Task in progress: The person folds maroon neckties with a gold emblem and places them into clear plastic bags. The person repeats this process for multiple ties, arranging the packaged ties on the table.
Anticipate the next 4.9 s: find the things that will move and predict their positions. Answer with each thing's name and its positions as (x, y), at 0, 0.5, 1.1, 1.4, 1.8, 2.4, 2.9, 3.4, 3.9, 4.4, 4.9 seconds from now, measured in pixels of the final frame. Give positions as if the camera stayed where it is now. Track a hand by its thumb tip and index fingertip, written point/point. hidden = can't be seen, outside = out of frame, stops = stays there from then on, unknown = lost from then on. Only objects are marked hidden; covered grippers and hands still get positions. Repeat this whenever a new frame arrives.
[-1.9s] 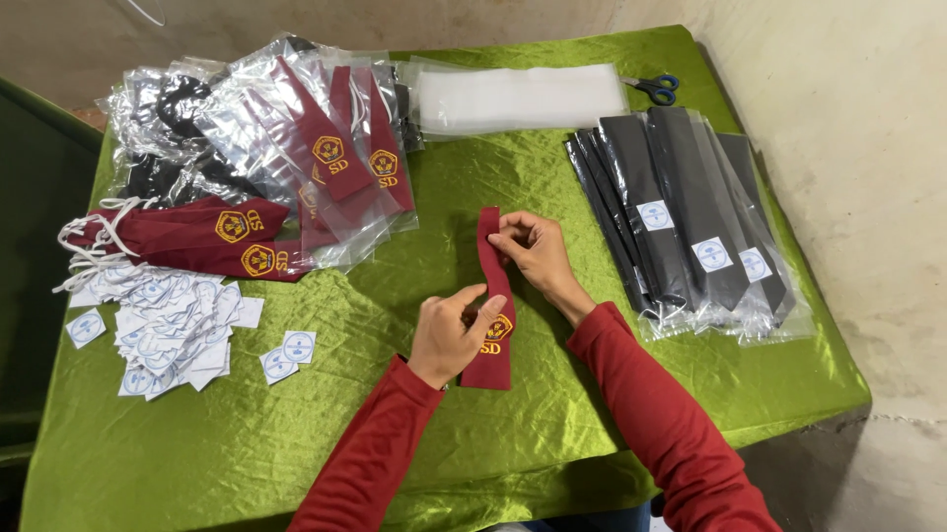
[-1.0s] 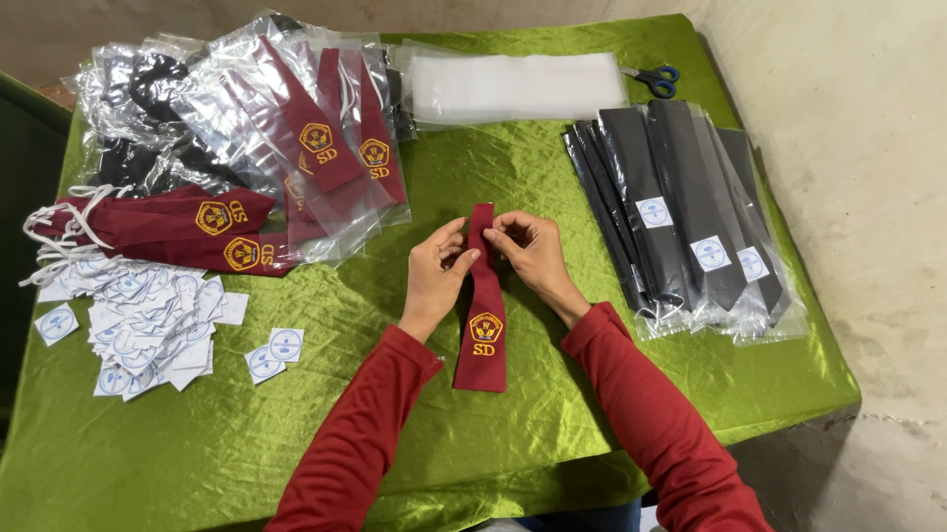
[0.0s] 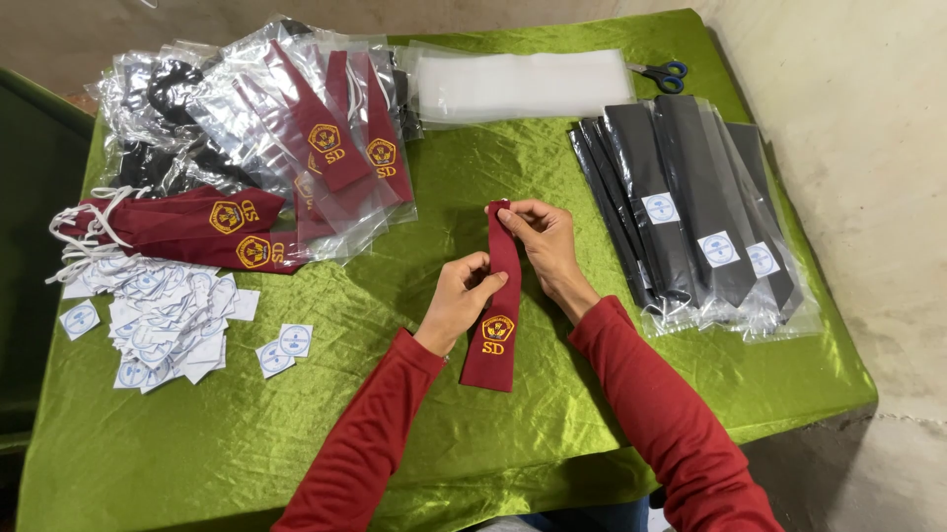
maroon necktie with gold emblem: (502, 296) (500, 293) (490, 315) (488, 314) (498, 315) (502, 316) (501, 316) (496, 315) stops
left hand: (512, 272)/(507, 282) (489, 309)/(484, 273) (473, 338)/(462, 296) (498, 337)/(491, 303) (520, 359)/(503, 310) (521, 359)/(508, 311) (519, 359)/(507, 310) (519, 353)/(505, 301) (483, 235)/(481, 208) (480, 236)/(478, 214) (512, 307)/(503, 289)
right hand: (495, 210)/(498, 209) (488, 209)/(493, 207) (477, 232)/(487, 208) (481, 231)/(492, 197) (494, 315)/(482, 277) (505, 318)/(492, 285) (534, 263)/(543, 228) (483, 233)/(485, 230) (485, 222)/(480, 221) stops

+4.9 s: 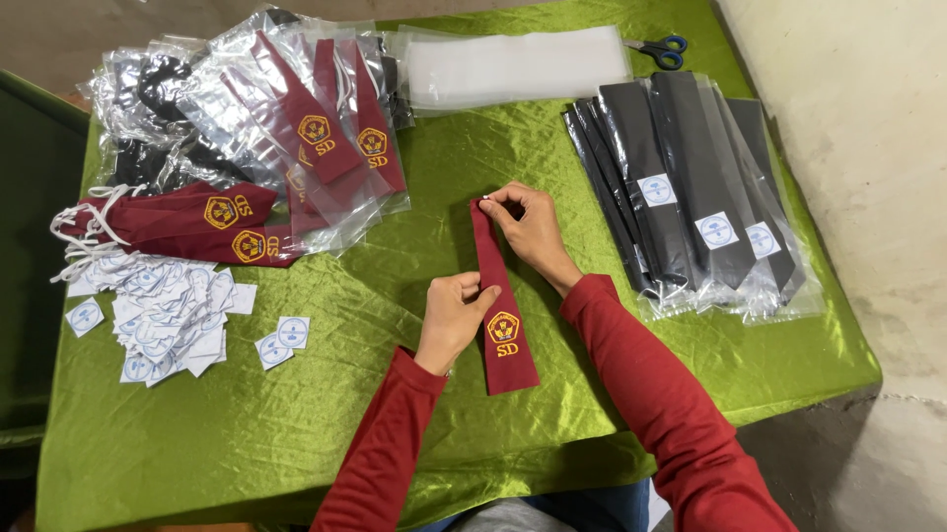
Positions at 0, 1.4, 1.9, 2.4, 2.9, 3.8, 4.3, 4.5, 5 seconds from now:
left hand: (513, 294)/(504, 276) (487, 291)/(463, 271) (480, 260)/(458, 243) (442, 191)/(450, 194) (459, 198)/(466, 200) (454, 186)/(453, 172) (451, 181)/(443, 173) (455, 182)/(445, 171) (460, 182)/(443, 170)
right hand: (480, 202)/(481, 206) (479, 215)/(492, 222) (483, 213)/(496, 221) (499, 175)/(501, 178) (516, 112)/(515, 96) (493, 73)/(478, 77) (480, 212)/(484, 188) (476, 207)/(487, 189) (488, 200)/(495, 196)

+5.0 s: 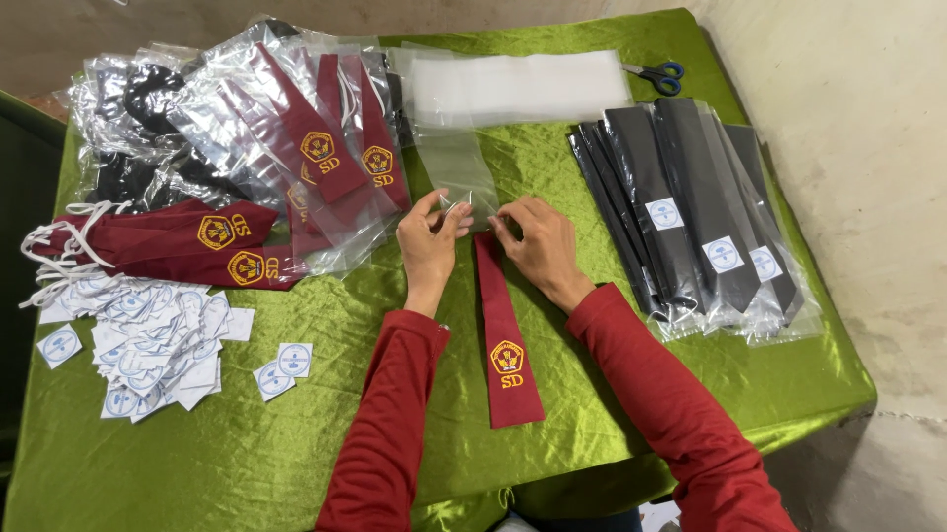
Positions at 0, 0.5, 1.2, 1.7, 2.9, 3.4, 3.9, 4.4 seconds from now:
maroon necktie with gold emblem: (502, 330) (502, 330) (501, 320) (498, 314) (489, 267) (485, 256) (485, 262) (337, 136)
clear plastic bag: (456, 179) (463, 181) (466, 184) (468, 192) (487, 249) (488, 249) (491, 268) (340, 142)
left hand: (467, 204)/(447, 191) (458, 220)/(436, 186) (491, 296)/(452, 251) (538, 413)/(479, 320) (505, 345)/(482, 314) (505, 347)/(498, 333) (487, 298)/(468, 259) (357, 180)/(297, 161)
right hand: (494, 222)/(500, 219) (497, 221)/(507, 224) (497, 228)/(509, 232) (506, 244)/(515, 250) (520, 349)/(519, 330) (519, 327)/(536, 334) (521, 347)/(524, 340) (521, 329)/(522, 321)

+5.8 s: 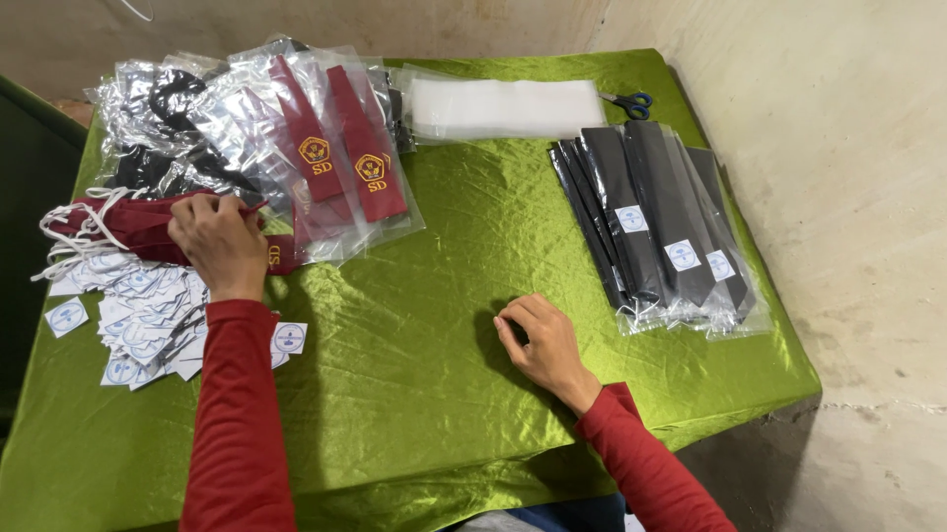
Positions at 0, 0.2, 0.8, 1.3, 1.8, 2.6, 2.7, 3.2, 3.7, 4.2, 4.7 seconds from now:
maroon necktie with gold emblem: (178, 222) (191, 221) (463, 272) (486, 266) (480, 269) (478, 270) (479, 271) (475, 269) (485, 268) (456, 246) (464, 242)
left hand: (246, 221)/(238, 213) (277, 214)/(272, 212) (430, 286)/(424, 274) (329, 271)/(320, 267) (434, 270)/(430, 255) (410, 265)/(417, 250) (411, 266)/(417, 253) (448, 286)/(432, 262) (435, 280)/(426, 260) (480, 267)/(493, 274) (485, 267)/(479, 265)
right hand: (499, 320)/(503, 323) (498, 314)/(499, 313) (513, 256)/(515, 264) (534, 250)/(542, 248) (534, 246)/(538, 242) (553, 232)/(553, 234) (554, 229)/(553, 231) (519, 252)/(529, 252) (524, 240)/(530, 237) (506, 258)/(512, 245) (526, 235)/(514, 259)

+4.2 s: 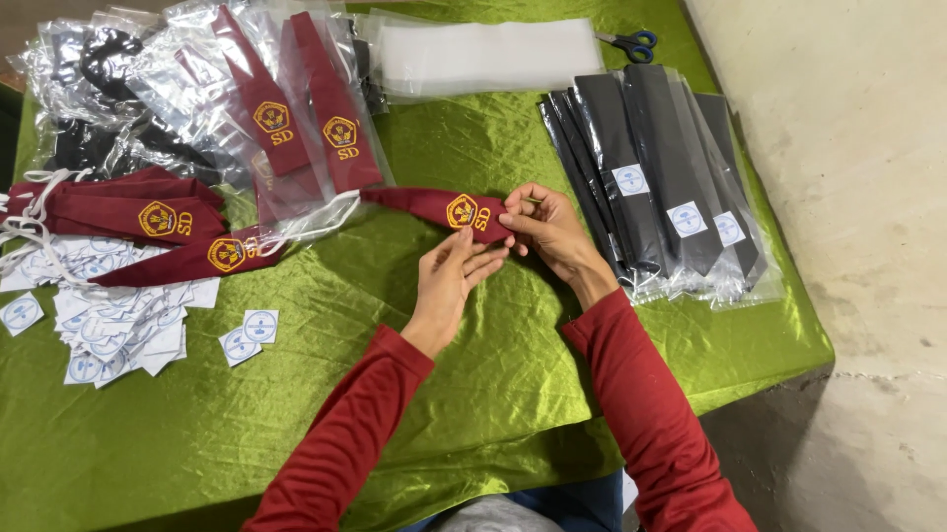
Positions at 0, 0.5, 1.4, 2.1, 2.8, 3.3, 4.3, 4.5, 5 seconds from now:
maroon necktie with gold emblem: (440, 207) (445, 205) (434, 206) (446, 208) (461, 211) (470, 211) (494, 224) (502, 233) (509, 241)
left hand: (471, 228)/(485, 235) (477, 229)/(470, 226) (470, 231)/(463, 222) (479, 234)/(473, 223) (488, 238)/(483, 225) (491, 245)/(485, 234) (504, 261)/(504, 250) (505, 269)/(509, 259) (511, 277)/(512, 265)
right hand: (500, 218)/(506, 204) (521, 192)/(508, 218) (494, 217)/(496, 233) (486, 218)/(486, 227) (482, 225)/(484, 230) (484, 219)/(483, 228) (473, 221)/(478, 233) (475, 232)/(485, 238) (491, 206)/(484, 220)

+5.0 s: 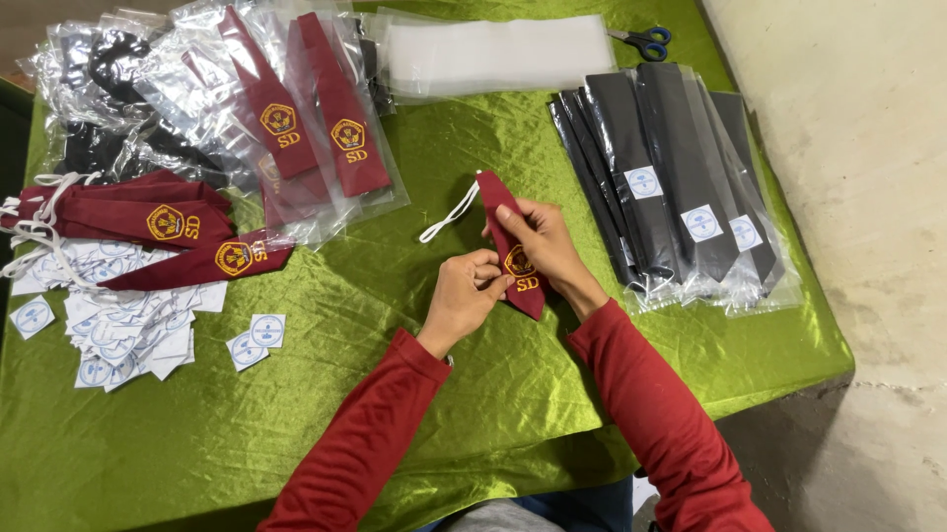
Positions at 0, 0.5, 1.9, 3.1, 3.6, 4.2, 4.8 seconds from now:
maroon necktie with gold emblem: (511, 244) (501, 256) (491, 305) (493, 272) (486, 237) (469, 201) (450, 201)
left hand: (513, 280)/(514, 267) (497, 264)/(502, 279) (514, 257)/(506, 283) (504, 250)/(505, 241) (487, 240)/(476, 215) (475, 238)/(428, 195) (463, 243)/(458, 213)
right hand: (492, 208)/(484, 223) (508, 191)/(488, 216) (479, 217)/(477, 229) (519, 189)/(504, 215) (487, 209)/(484, 229) (492, 211)/(497, 201) (487, 220)/(482, 220)

